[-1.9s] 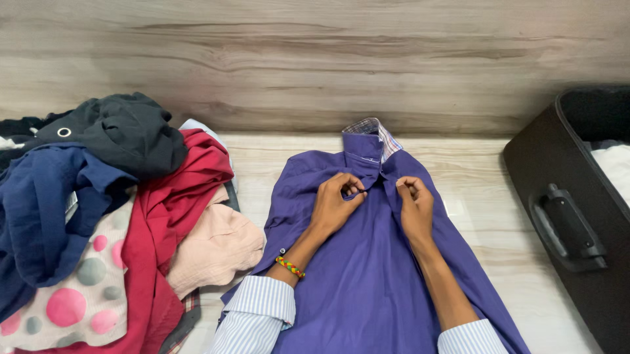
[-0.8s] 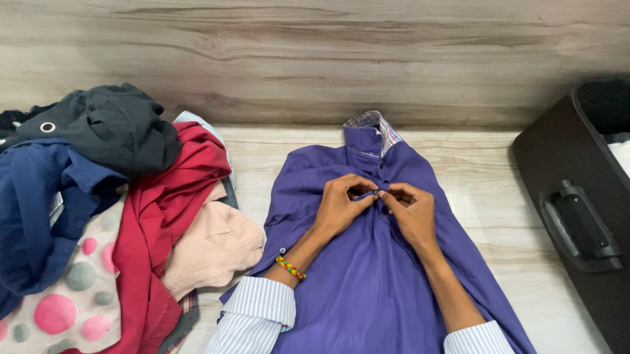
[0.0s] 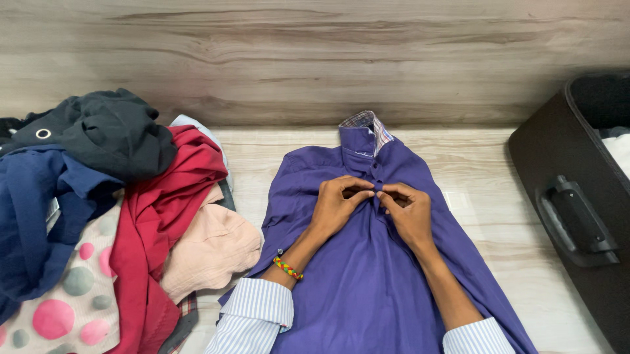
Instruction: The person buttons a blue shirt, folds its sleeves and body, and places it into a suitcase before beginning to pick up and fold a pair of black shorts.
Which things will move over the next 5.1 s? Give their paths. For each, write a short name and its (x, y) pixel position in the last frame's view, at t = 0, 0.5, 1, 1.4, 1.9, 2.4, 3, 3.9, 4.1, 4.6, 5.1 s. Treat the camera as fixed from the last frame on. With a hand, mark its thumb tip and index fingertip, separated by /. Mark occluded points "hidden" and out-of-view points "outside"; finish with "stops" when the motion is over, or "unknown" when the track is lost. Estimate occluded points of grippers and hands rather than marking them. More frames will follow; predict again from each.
left hand: (370, 193)/(371, 184) (368, 192)/(368, 185) (371, 192)/(372, 187) (366, 186)/(366, 184) (367, 188)/(366, 183) (365, 185)/(362, 169) (369, 189)/(365, 176) (367, 184)/(356, 167) (368, 185)/(358, 166) (369, 188)/(363, 169) (376, 207)/(376, 191)
right hand: (379, 193)/(377, 188) (380, 194)/(376, 188) (374, 195)/(378, 190) (371, 196)/(375, 190) (372, 194)/(376, 189) (374, 194)/(373, 188) (380, 188)/(377, 186) (374, 192)/(377, 185) (374, 191)/(375, 184) (378, 192)/(377, 190) (385, 153)/(409, 137)

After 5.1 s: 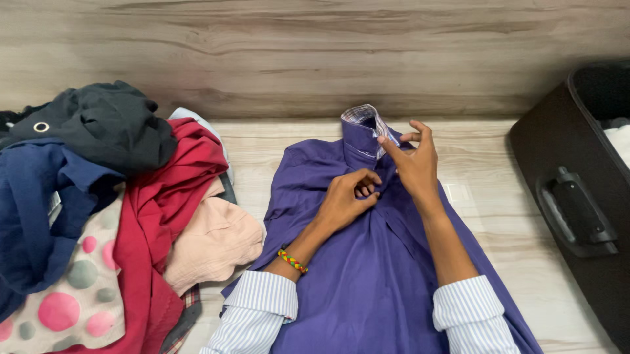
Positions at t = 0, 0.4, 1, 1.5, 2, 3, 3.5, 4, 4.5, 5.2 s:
purple-blue button-up shirt with plaid collar: (372, 258) (367, 251) (375, 248) (373, 256) (376, 254) (374, 254) (375, 256) (376, 254) (362, 255) (379, 271)
left hand: (377, 197)/(377, 182) (349, 157)/(327, 142) (340, 148)/(347, 137) (348, 144)/(365, 155) (350, 145)/(356, 121) (325, 130)/(323, 120) (348, 147)/(358, 136) (352, 140)/(353, 120) (284, 184)/(275, 168) (266, 140)/(247, 120)
right hand: (385, 143)/(410, 126) (398, 148)/(397, 141) (404, 133)/(404, 132) (419, 140)/(408, 139) (439, 133)/(420, 139) (401, 154)/(410, 120) (391, 172)/(398, 127) (410, 138)/(423, 100) (420, 242)/(418, 203) (501, 195)/(516, 172)

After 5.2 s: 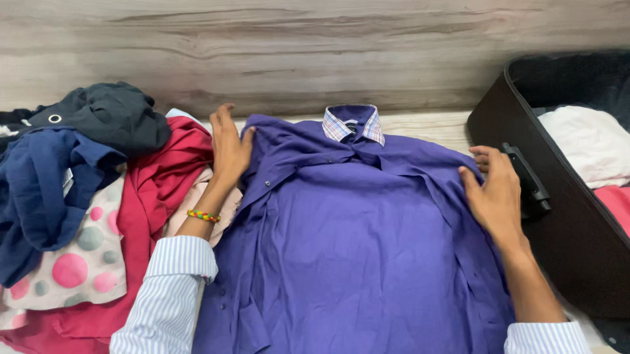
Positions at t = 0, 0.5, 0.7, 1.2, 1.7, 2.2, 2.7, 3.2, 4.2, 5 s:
purple-blue button-up shirt with plaid collar: (356, 241) (355, 245) (352, 250) (359, 244) (360, 226) (360, 222) (361, 223) (362, 224) (361, 227) (361, 231)
left hand: (253, 129)/(236, 111) (255, 194)/(253, 176) (281, 197)/(274, 167) (347, 198)/(347, 188) (346, 187)/(344, 181) (356, 179)/(357, 175) (356, 183)/(359, 179) (355, 182)/(358, 179) (356, 183)/(358, 165) (357, 194)/(351, 192)
right hand: (459, 166)/(472, 147) (458, 238)/(459, 226) (461, 234)/(457, 217) (376, 209)/(377, 193) (373, 181)/(376, 176) (374, 178)/(372, 177) (369, 182)/(366, 180) stops

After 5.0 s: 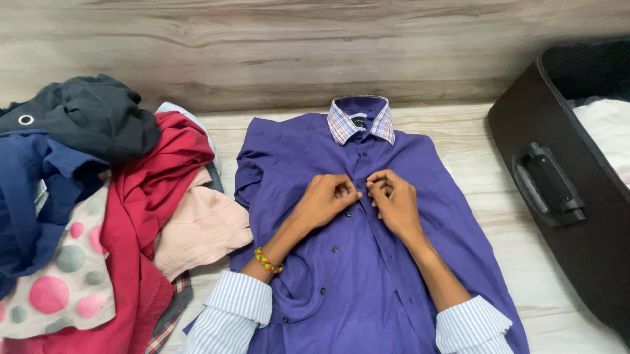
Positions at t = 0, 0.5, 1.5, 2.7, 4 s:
purple-blue button-up shirt with plaid collar: (362, 236) (357, 235) (359, 225) (357, 220) (364, 221)
left hand: (358, 196)/(352, 195) (348, 187)/(346, 182) (342, 180)/(347, 172) (346, 183)/(348, 175) (362, 194)/(366, 179)
right hand: (368, 185)/(368, 182) (362, 154)/(366, 156) (373, 188)/(377, 179) (376, 180)/(381, 168) (374, 188)/(378, 176)

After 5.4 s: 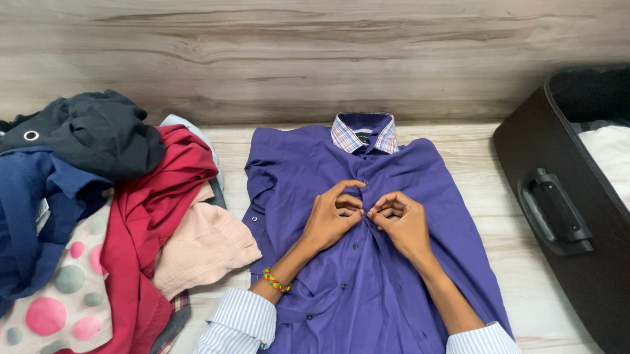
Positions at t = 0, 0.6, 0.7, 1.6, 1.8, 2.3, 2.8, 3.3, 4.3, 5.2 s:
purple-blue button-up shirt with plaid collar: (365, 244) (364, 246) (365, 246) (372, 251) (369, 251) (372, 244) (373, 241) (374, 241) (370, 244) (377, 250)
left hand: (360, 213)/(363, 185) (364, 215)/(364, 191) (366, 213)/(364, 193) (358, 222)/(357, 212) (362, 223)/(360, 215) (369, 226)/(369, 216) (372, 231)/(373, 221) (372, 230)/(373, 221) (371, 226)/(370, 208) (306, 254)/(305, 233)
right hand: (372, 214)/(376, 205) (374, 208)/(383, 201) (377, 208)/(383, 201) (388, 225)/(392, 218) (388, 236)/(395, 221) (389, 219)/(386, 219) (381, 227)/(380, 224) (389, 225)/(380, 222) (380, 227)/(377, 229) (420, 197)/(414, 199)

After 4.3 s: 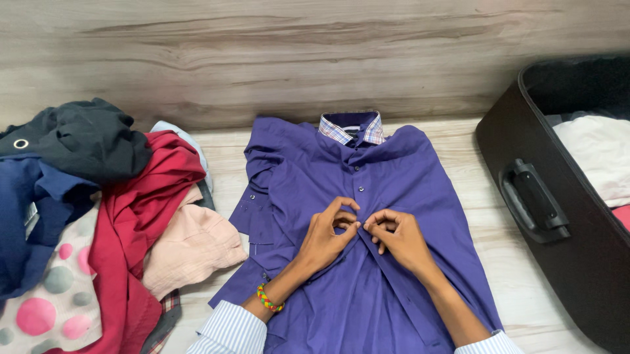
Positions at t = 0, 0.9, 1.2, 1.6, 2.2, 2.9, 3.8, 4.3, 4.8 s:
purple-blue button-up shirt with plaid collar: (358, 242) (365, 247) (361, 266) (371, 265) (369, 250) (368, 241) stops
left hand: (358, 223)/(356, 206) (294, 254)/(292, 233) outside/(355, 323) (373, 302)/(372, 268) (367, 240)/(362, 227) (370, 245)/(368, 237) (378, 250)/(378, 240) (376, 249)/(377, 241) (375, 248)/(374, 244)
right hand: (368, 225)/(366, 227) (407, 194)/(402, 196) (390, 209)/(392, 206) (388, 275)/(395, 250) (387, 236)/(389, 225) (398, 233)/(393, 227) (389, 247)/(389, 243) (386, 248)/(384, 245) (387, 245)/(380, 244)

